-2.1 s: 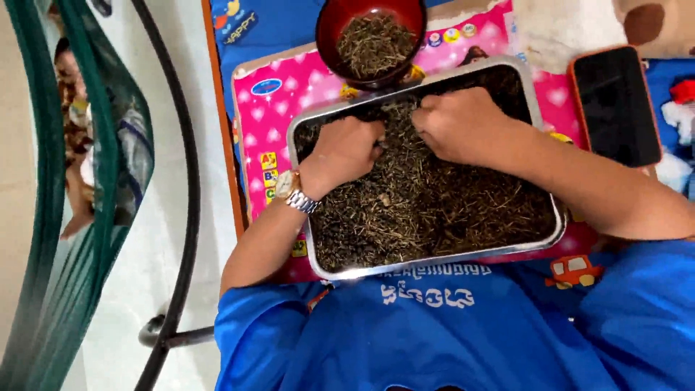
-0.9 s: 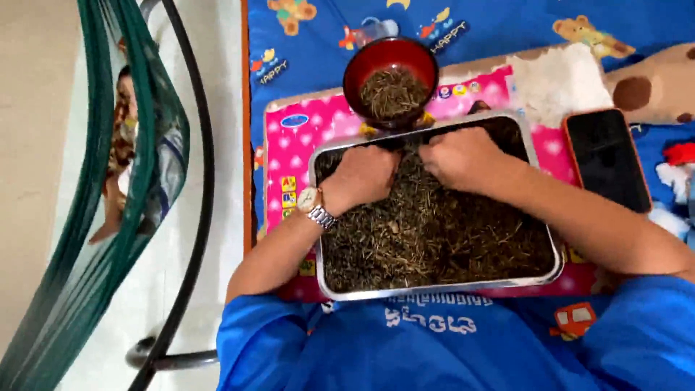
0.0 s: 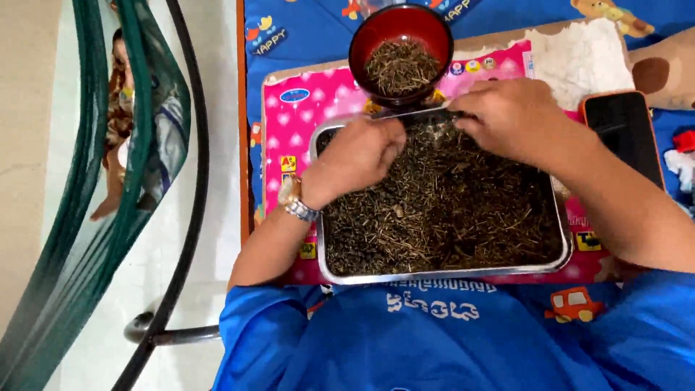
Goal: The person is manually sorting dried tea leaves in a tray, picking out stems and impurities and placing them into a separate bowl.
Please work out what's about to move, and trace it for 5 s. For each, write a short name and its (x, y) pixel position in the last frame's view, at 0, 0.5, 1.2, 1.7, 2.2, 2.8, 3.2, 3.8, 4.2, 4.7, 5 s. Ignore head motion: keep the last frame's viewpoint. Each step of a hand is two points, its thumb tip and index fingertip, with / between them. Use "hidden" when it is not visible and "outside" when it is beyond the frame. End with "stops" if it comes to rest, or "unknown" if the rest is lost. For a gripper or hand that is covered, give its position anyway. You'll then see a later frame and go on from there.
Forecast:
left hand: (392, 153)/(396, 159) (394, 139)/(399, 141) (408, 174)/(405, 171) (395, 172)/(396, 172) (388, 177)/(389, 168) (414, 148)/(408, 157) (409, 145)/(410, 156) (390, 79)/(387, 77) (393, 144)/(390, 144) (405, 147)/(411, 148) (413, 145)/(412, 146)
right hand: (457, 123)/(455, 115) (461, 133)/(462, 136) (446, 94)/(448, 96) (449, 157)/(453, 146) (447, 134)/(443, 134) (451, 116)/(447, 115) (463, 136)/(459, 139) (451, 149)/(460, 157) (425, 94)/(424, 86) (452, 140)/(452, 133) (451, 140)/(450, 137)

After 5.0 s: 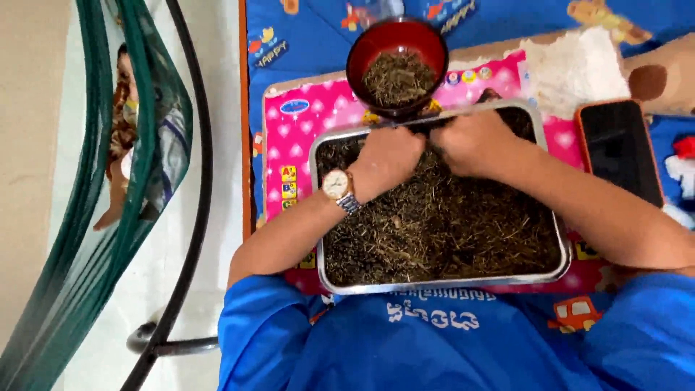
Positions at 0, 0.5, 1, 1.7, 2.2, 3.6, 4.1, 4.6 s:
left hand: (410, 156)/(409, 157) (402, 153)/(407, 157) (368, 119)/(371, 136) (380, 186)/(392, 161) (394, 166)/(396, 167) (389, 172)/(390, 167) (390, 174)/(390, 167) (394, 185)/(397, 176)
right hand: (448, 150)/(447, 148) (444, 134)/(442, 138) (443, 105)/(440, 85) (445, 166)/(422, 141) (443, 163)/(445, 158) (439, 151)/(437, 148) (437, 164)/(430, 167) (436, 136)/(434, 122)

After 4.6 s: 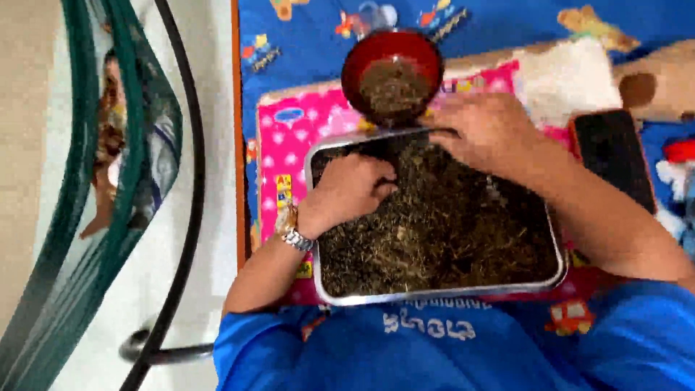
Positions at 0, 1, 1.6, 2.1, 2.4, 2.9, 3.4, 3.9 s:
left hand: (391, 189)/(393, 181) (382, 187)/(385, 190) (374, 158)/(380, 161) (392, 185)/(397, 179) (389, 186)/(396, 182) (385, 104)/(391, 102) (385, 189)/(373, 189) (381, 195)/(373, 189)
right hand: (433, 140)/(430, 126) (444, 168)/(441, 170) (431, 157)/(434, 155) (429, 176)/(433, 176) (428, 177)/(428, 175) (453, 191)/(457, 182) (529, 172)/(528, 153) (637, 173)/(644, 160)

